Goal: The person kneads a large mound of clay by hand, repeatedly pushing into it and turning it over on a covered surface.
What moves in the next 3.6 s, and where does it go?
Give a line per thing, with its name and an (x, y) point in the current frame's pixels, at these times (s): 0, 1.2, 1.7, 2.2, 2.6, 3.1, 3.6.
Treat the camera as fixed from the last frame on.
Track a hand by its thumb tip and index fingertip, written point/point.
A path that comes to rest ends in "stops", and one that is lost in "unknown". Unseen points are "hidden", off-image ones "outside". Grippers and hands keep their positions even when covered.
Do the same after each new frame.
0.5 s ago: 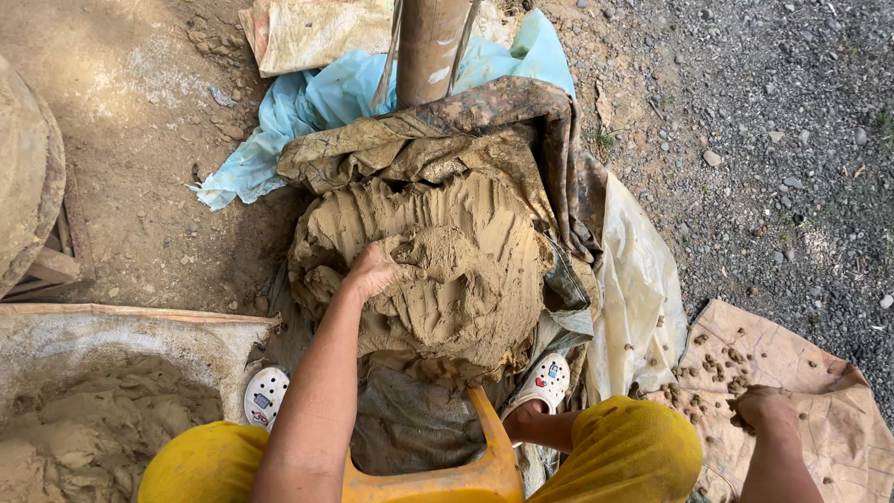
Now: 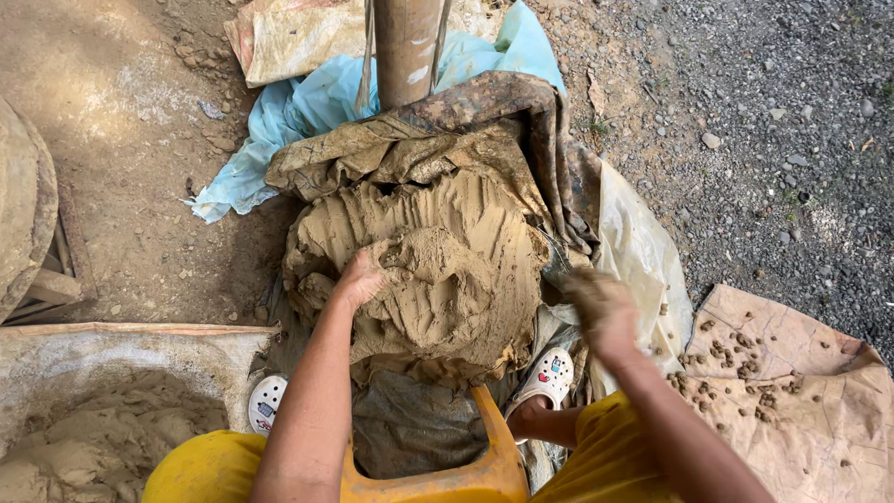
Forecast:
lump of brown clay: (426, 257) (428, 258) (427, 257) (431, 313) (421, 309) (426, 255) (426, 250)
left hand: (380, 277)/(363, 247) (381, 276)/(357, 244) (380, 275)/(357, 246) (418, 343)/(386, 282) (414, 335)/(388, 279) (385, 271)/(384, 246) (395, 271)/(383, 254)
right hand: (575, 296)/(571, 285) (690, 354)/(687, 350) (533, 278)/(522, 262) (465, 337)/(461, 286) (450, 320)/(452, 276) (465, 269)/(463, 254) (476, 275)/(489, 257)

